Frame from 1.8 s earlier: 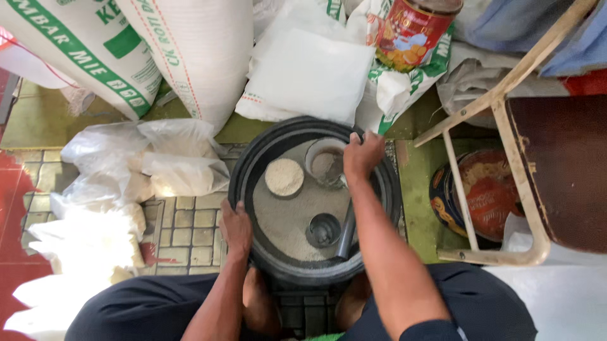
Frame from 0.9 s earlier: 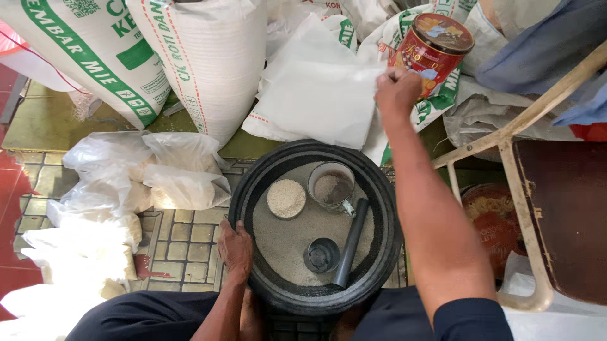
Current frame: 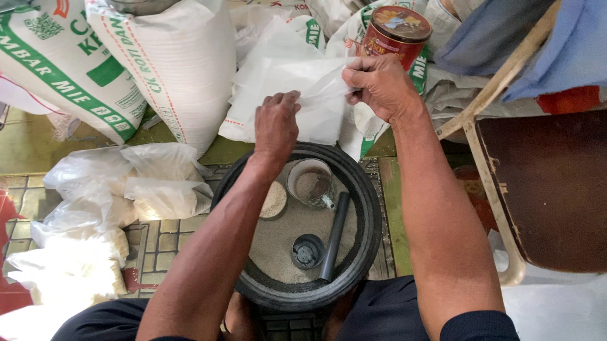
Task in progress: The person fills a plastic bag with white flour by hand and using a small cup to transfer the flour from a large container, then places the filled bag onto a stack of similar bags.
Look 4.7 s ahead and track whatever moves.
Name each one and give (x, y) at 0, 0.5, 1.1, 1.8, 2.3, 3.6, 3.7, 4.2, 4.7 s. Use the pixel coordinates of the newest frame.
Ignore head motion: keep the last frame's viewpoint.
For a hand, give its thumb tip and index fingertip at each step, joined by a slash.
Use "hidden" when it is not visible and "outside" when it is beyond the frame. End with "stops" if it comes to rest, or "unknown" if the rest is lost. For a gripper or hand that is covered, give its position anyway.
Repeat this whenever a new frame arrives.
clear plastic bag: (305, 87) (306, 77) (300, 82) (288, 88) (306, 65) (283, 121) (281, 120) (272, 149) (250, 165)
left hand: (297, 105)/(298, 92) (279, 91)/(280, 103) (275, 100)/(273, 115) (280, 103)/(277, 117) (249, 118)/(258, 97) (262, 134)/(261, 149) (254, 125)/(259, 148) (256, 184)/(242, 181) (209, 194)/(213, 193)
right hand: (341, 75)/(347, 81) (308, 77)/(352, 38) (320, 71)/(339, 34) (301, 82)/(322, 12) (375, 14)/(373, 17) (286, 165)/(295, 171) (289, 159)/(297, 165) (265, 179)/(273, 181) (310, 177)/(304, 176)

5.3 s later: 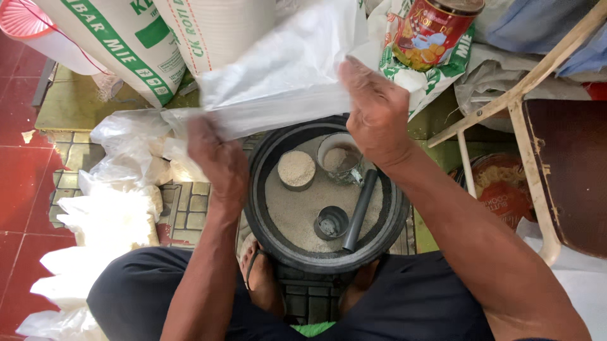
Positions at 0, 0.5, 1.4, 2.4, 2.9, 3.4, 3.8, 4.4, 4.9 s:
clear plastic bag: (280, 78) (295, 108) (291, 102) (301, 111) (302, 112) (309, 126) (308, 123) (292, 118) (312, 173)
tall metal measuring cup: (296, 170) (296, 170) (296, 170) (296, 170) (296, 170) (296, 170) (297, 174) (306, 182) (365, 233)
left hand: (230, 145)/(222, 140) (258, 158)/(257, 154) (267, 153)/(265, 152) (277, 168)/(283, 167) (276, 174)/(271, 166) (281, 183)/(280, 175) (286, 175)/(284, 170) (291, 174)/(293, 175) (335, 233)/(340, 238)
right hand: (356, 81)/(346, 58) (334, 134)/(334, 141) (310, 138)/(307, 142) (308, 153)/(305, 152) (309, 172)/(308, 156) (319, 189)/(318, 182) (288, 192)/(313, 161) (298, 210)/(317, 162) (377, 259)/(371, 203)

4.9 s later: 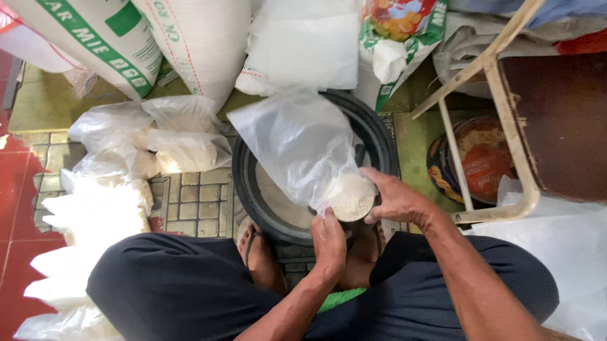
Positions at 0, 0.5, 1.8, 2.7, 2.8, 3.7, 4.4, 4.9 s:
clear plastic bag: (296, 147) (300, 153) (305, 174) (287, 145) (289, 145) (296, 139) (287, 143) (283, 145)
tall metal measuring cup: (352, 199) (350, 198) (366, 196) (310, 156) (309, 155) (312, 162) (315, 136) (308, 140)
left hand: (323, 204)/(329, 210) (330, 199)/(337, 202) (355, 207)/(382, 223) (289, 156)/(310, 161) (286, 155)/(308, 165) (296, 160)/(298, 163) (291, 178)/(285, 182) (288, 160)/(259, 156)
right hand: (366, 223)/(355, 171) (346, 224)/(353, 171) (375, 220)/(372, 167) (308, 170)/(319, 114) (301, 168)/(316, 117) (305, 146)/(333, 148) (304, 129)/(337, 128) (300, 130)/(334, 128)

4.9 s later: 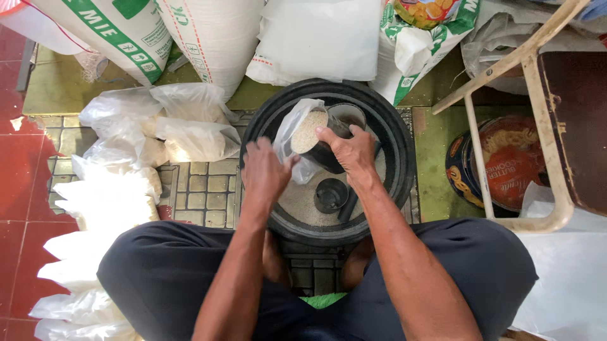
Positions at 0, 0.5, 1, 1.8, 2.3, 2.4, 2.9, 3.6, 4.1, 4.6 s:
clear plastic bag: (295, 142) (292, 125) stops
tall metal measuring cup: (322, 142) (330, 130) (325, 117) (325, 96) (323, 99) (322, 99) (328, 93) (331, 92) (325, 88) (327, 85)
left hand: (299, 158)/(270, 152) (269, 104)/(273, 103) (272, 103)/(276, 110) (267, 103)/(271, 104) (270, 95)/(277, 90) (270, 95)/(276, 90) (266, 95)/(271, 91) (265, 95)/(268, 91) stops
right hand: (314, 128)/(351, 126) (312, 117)/(353, 115) (318, 111)/(352, 96) (313, 96)/(343, 88) (302, 96)/(342, 76) (303, 94)/(340, 79) (307, 92)/(348, 79) (308, 93)/(352, 73) (296, 89)/(343, 65) (298, 82)/(346, 62)

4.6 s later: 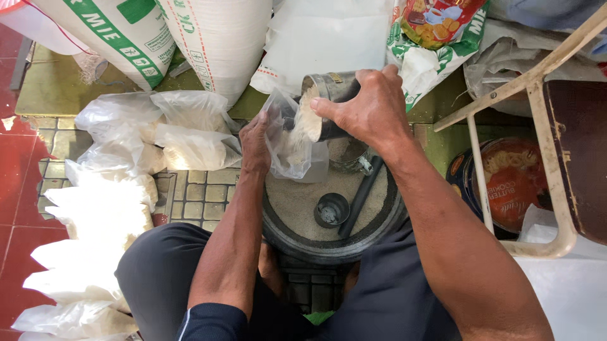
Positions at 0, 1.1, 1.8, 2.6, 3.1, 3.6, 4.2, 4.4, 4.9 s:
tall metal measuring cup: (339, 104) (326, 96) (323, 95) (323, 89) (342, 89) (327, 89) (321, 94) (322, 94) (331, 88)
left hand: (267, 106)/(269, 103) (265, 113)/(272, 107) (261, 114)/(269, 107) (262, 115)/(269, 107) (282, 108)/(290, 101) (262, 111)/(269, 102) (277, 141)/(280, 140) (274, 125)/(270, 146) (270, 116)/(273, 130)
right hand: (311, 101)/(358, 81) (292, 108)/(335, 88) (290, 109)/(337, 88) (288, 104)/(336, 83) (308, 102)/(357, 81) (293, 107)/(341, 84) (288, 109)/(331, 87) (288, 110)/(332, 88) (297, 105)/(344, 84)

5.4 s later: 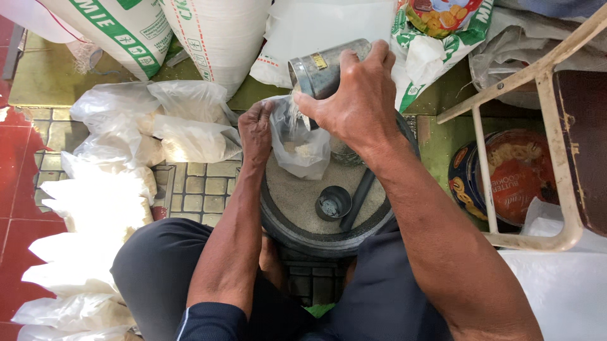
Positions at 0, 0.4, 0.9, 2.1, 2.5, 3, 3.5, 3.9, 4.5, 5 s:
tall metal measuring cup: (331, 75) (340, 74) (336, 74) (326, 67) (330, 63) (324, 62) (321, 58) (321, 53) stops
left hand: (270, 102)/(276, 108) (270, 98)/(271, 114) (270, 100)/(271, 116) (267, 100)/(271, 115) (265, 100)/(264, 120) (264, 101)/(272, 111) stops
right hand: (297, 94)/(344, 73) (304, 95)/(353, 71) (300, 95)/(348, 69) (291, 101)/(334, 60) (295, 95)/(338, 54) (288, 98)/(330, 56) (286, 98)/(328, 55) (286, 94)/(329, 47) stops

